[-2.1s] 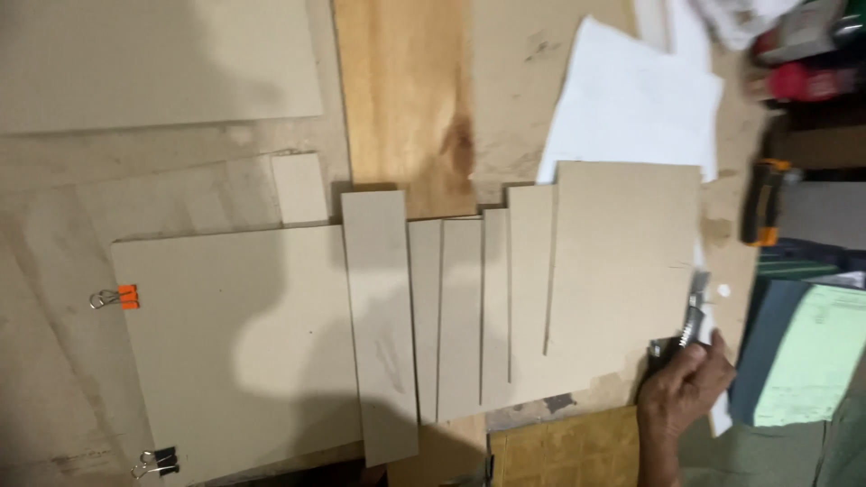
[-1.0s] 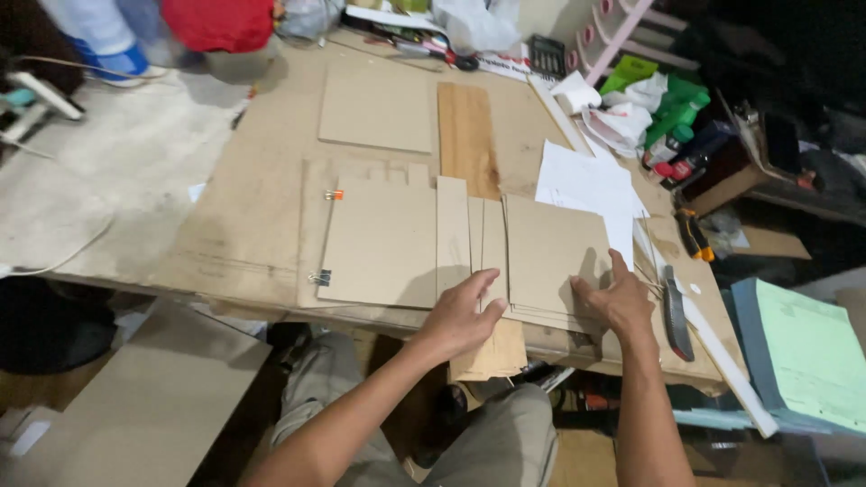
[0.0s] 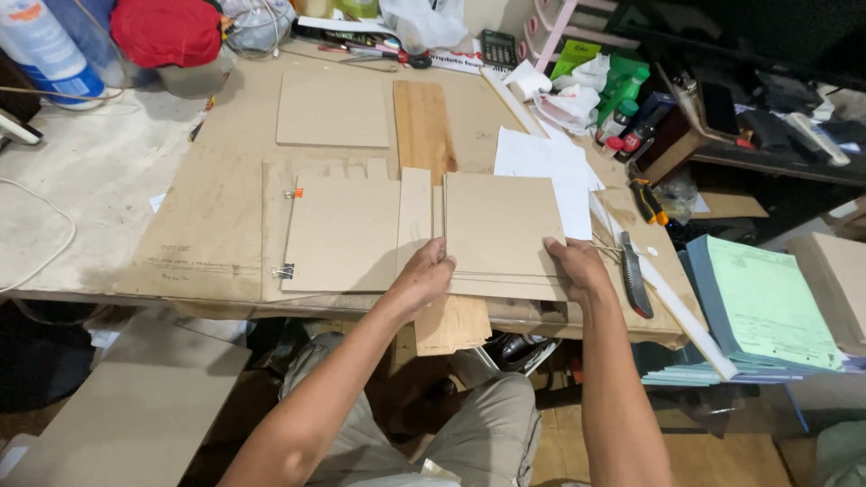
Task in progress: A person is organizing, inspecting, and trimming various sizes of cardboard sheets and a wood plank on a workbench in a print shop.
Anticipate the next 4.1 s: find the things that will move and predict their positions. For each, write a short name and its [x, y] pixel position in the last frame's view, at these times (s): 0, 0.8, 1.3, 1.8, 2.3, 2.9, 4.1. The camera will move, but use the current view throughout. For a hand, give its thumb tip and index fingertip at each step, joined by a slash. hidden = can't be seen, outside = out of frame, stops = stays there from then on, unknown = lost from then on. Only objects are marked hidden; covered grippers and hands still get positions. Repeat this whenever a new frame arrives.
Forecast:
fanned stack of cut cardboard sheets: [503, 235] [492, 244] [381, 245] [263, 311] [192, 323] [179, 292] [172, 275]
square cardboard sheet: [333, 110] [333, 110] [333, 110] [333, 110] [325, 103] [328, 100] [369, 214]
left hand: [451, 262]/[441, 244] [450, 269]/[426, 267] [315, 297]/[321, 288] [184, 358]/[190, 345] [135, 354]/[115, 352] [126, 333]/[64, 331] [71, 320]/[43, 324]
right hand: [542, 240]/[548, 237] [544, 263]/[565, 250] [443, 257]/[444, 249] [381, 145]/[400, 141] [337, 130]/[396, 104] [361, 107]/[366, 111] [421, 211]/[419, 215]

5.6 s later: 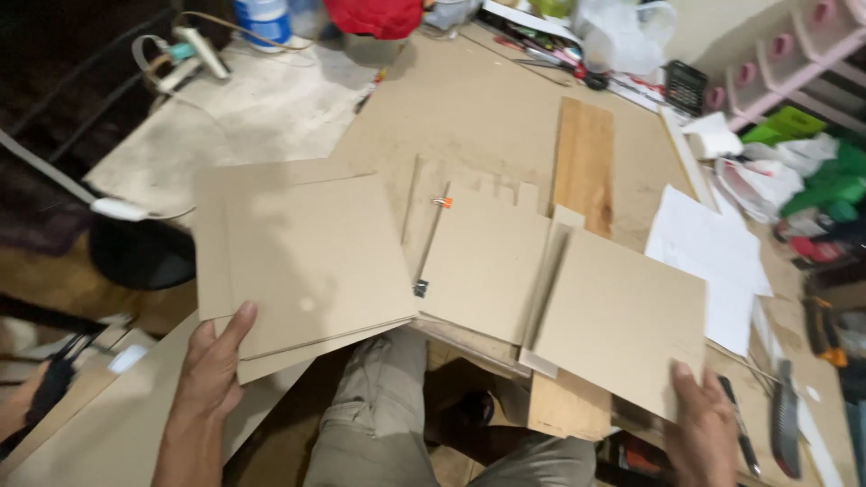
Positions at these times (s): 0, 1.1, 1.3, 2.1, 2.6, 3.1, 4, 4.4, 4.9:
fanned stack of cut cardboard sheets: [304, 264] [519, 62] [509, 83] [516, 75] [511, 78] [509, 71] [493, 92] stops
square cardboard sheet: [622, 318] [648, 280] [648, 280] [648, 280] [648, 280] [648, 280] [613, 302] [610, 314] [717, 321]
narrow cardboard strip: [548, 284] [548, 284] [548, 284] [548, 284] [548, 284] [548, 284] [548, 284] [548, 284] [612, 321]
left hand: [247, 305]/[255, 293] [486, 57]/[466, 24] [469, 60]/[435, 40] [489, 51]/[448, 3] [476, 58]/[446, 22] [466, 66]/[439, 47] [576, 235]/[560, 184] [584, 228]/[563, 179] [644, 213]/[630, 206]
right hand: [678, 360]/[710, 364] [536, 107]/[555, 85] [550, 102]/[564, 88] [546, 105]/[554, 100] [552, 96]/[556, 101] [553, 104]/[562, 99] [638, 339]/[707, 324] [622, 339]/[691, 318] [748, 363]/[747, 349]

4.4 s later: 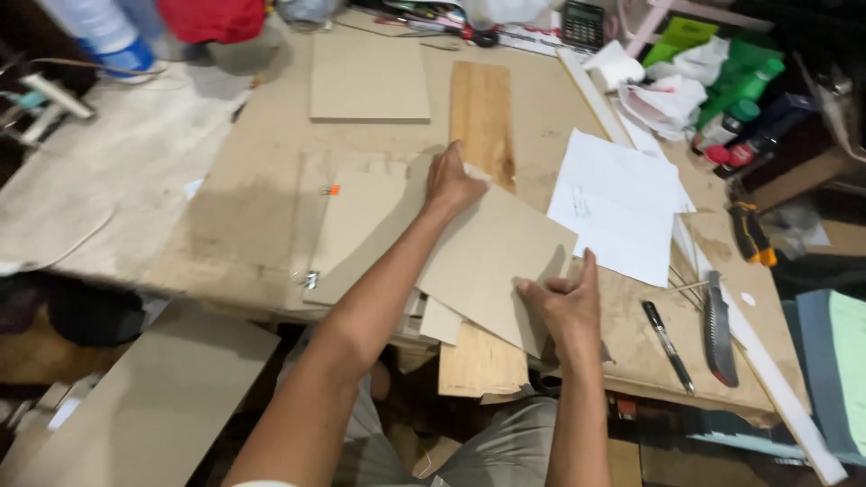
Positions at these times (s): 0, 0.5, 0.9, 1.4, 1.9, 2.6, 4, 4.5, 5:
square cardboard sheet: [501, 266] [615, 250] [711, 284] hidden hidden hidden hidden hidden hidden
cardboard stack with binder clips: [363, 230] [363, 230] [363, 230] [385, 257] [375, 253] [335, 148] [355, 217] [371, 245] [375, 248]
narrow cardboard strip: [440, 319] [497, 271] [562, 281] [551, 282] stops
orange binder clip: [333, 189] [333, 189] [333, 189] [333, 189] [334, 192] [450, 53] [418, 123] [427, 160] [438, 163]
black binder clip: [311, 280] [311, 280] [311, 280] [311, 280] [306, 281] [226, 78] [270, 126] [294, 162] [300, 159]
left hand: [484, 188]/[456, 145] [507, 156]/[506, 154] [511, 198]/[488, 168] [365, 356]/[372, 330] [378, 342]/[373, 318] [247, 190]/[224, 161] [274, 216]/[246, 174] [288, 261]/[262, 212] [308, 358]/[266, 226]
right hand: [520, 289]/[590, 253] [660, 287]/[662, 273] [747, 336]/[769, 307] [465, 220]/[496, 198] [412, 180]/[425, 184] [415, 170]/[428, 138] [435, 204]/[466, 165] [460, 227]/[480, 198] [471, 235]/[495, 205]

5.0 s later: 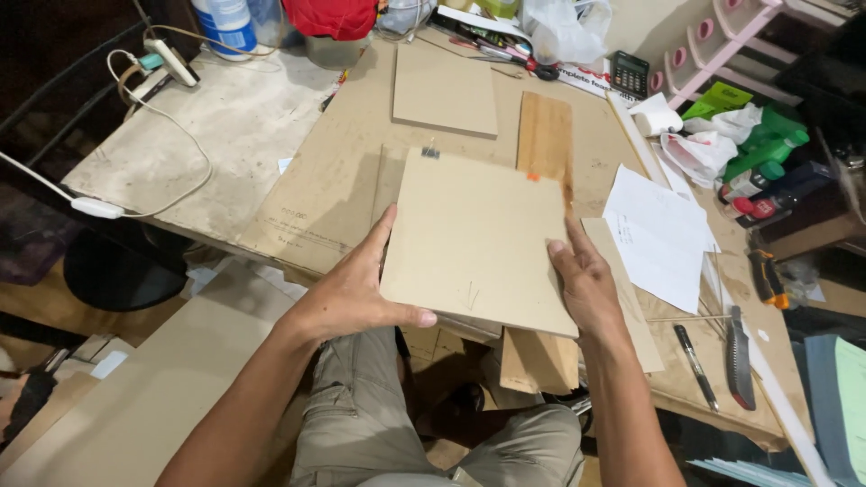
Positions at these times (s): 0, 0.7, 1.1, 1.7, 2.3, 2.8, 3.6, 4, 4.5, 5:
cardboard stack with binder clips: [480, 241] [478, 210] [473, 225] [498, 230] [507, 248] [520, 260] [527, 258] [526, 263] stops
left hand: [431, 326]/[388, 207] [432, 30]/[414, 108] [446, 101]/[453, 155] [452, 105]/[486, 151] [480, 74]/[467, 138] [498, 87]/[503, 150] [499, 91]/[493, 152] [499, 93]/[491, 154] [498, 96]/[486, 156] [498, 97]/[483, 158]
right hand: [556, 243]/[571, 220] [499, 314]/[504, 307] [496, 303]/[510, 237] [538, 305]/[525, 245] [567, 280]/[557, 295] [586, 302]/[553, 287] [587, 298]/[562, 279] stops

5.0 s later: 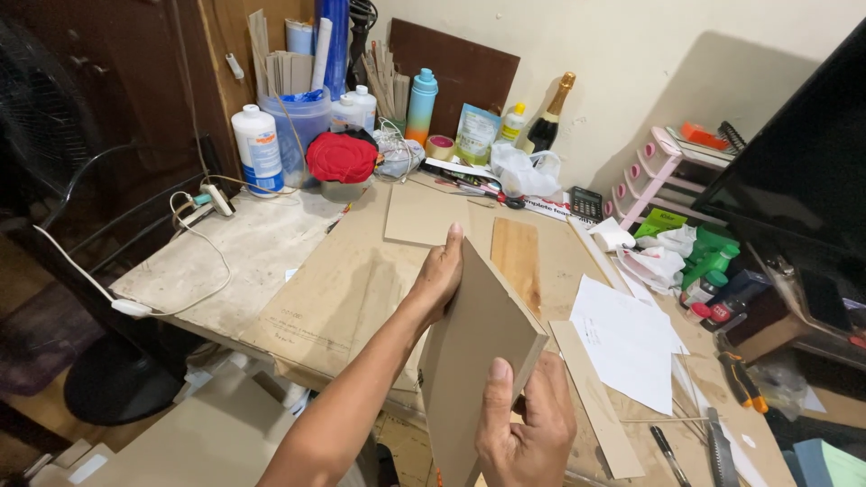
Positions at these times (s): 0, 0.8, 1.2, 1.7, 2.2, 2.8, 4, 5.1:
cardboard stack with binder clips: [476, 349] [513, 370] [495, 375] [489, 391] [537, 337] [380, 392] [388, 405] [396, 432]
orange binder clip: hidden [525, 473] hidden hidden hidden [472, 442] hidden hidden
black binder clip: hidden [416, 416] [407, 444] [398, 460] [423, 390] [449, 320] [464, 336] hidden
left hand: [455, 221]/[447, 265] [455, 263]/[452, 266] [447, 303]/[432, 271] [471, 305]/[445, 310] [429, 278]/[415, 245] [322, 390]/[338, 380] [335, 402]/[352, 390] [337, 415]/[354, 401]
right hand: [504, 365]/[492, 355] [602, 354]/[585, 338] [599, 356]/[578, 338] [591, 369]/[574, 346] [604, 390]/[605, 410] [518, 422]/[501, 421] [572, 385]/[585, 373] [566, 372]/[587, 351]

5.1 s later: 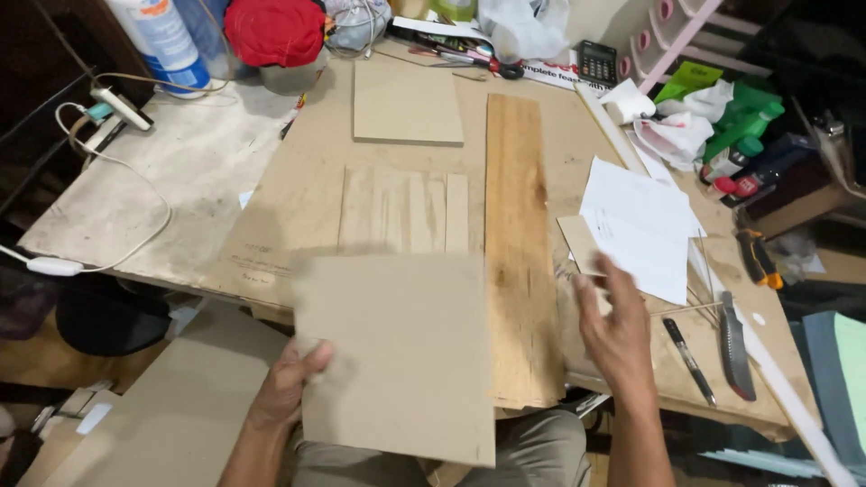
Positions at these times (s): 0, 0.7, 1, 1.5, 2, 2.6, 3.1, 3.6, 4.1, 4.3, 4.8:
cardboard stack with binder clips: [395, 356] [452, 238] [405, 191] [401, 196] [219, 163] [340, 183] [356, 196] [382, 209] [379, 195] [382, 198] [376, 209]
left hand: [328, 350]/[345, 329] [378, 252]/[377, 240] [350, 187]/[337, 159] [342, 206]/[329, 179] [162, 176]/[134, 160] [279, 193]/[265, 167] [289, 191]/[282, 163] [324, 214]/[298, 177] [331, 219]/[292, 196] [331, 223]/[298, 209] [329, 220]/[282, 181]
right hand: [580, 283]/[603, 254] [522, 260]/[540, 256] [463, 208]/[470, 191] [449, 220]/[458, 196] [293, 181]/[300, 160] [391, 199]/[399, 168] [416, 203]/[422, 179] [446, 222]/[451, 215] [413, 224]/[438, 230] [412, 225]/[431, 218] [409, 223]/[439, 191]

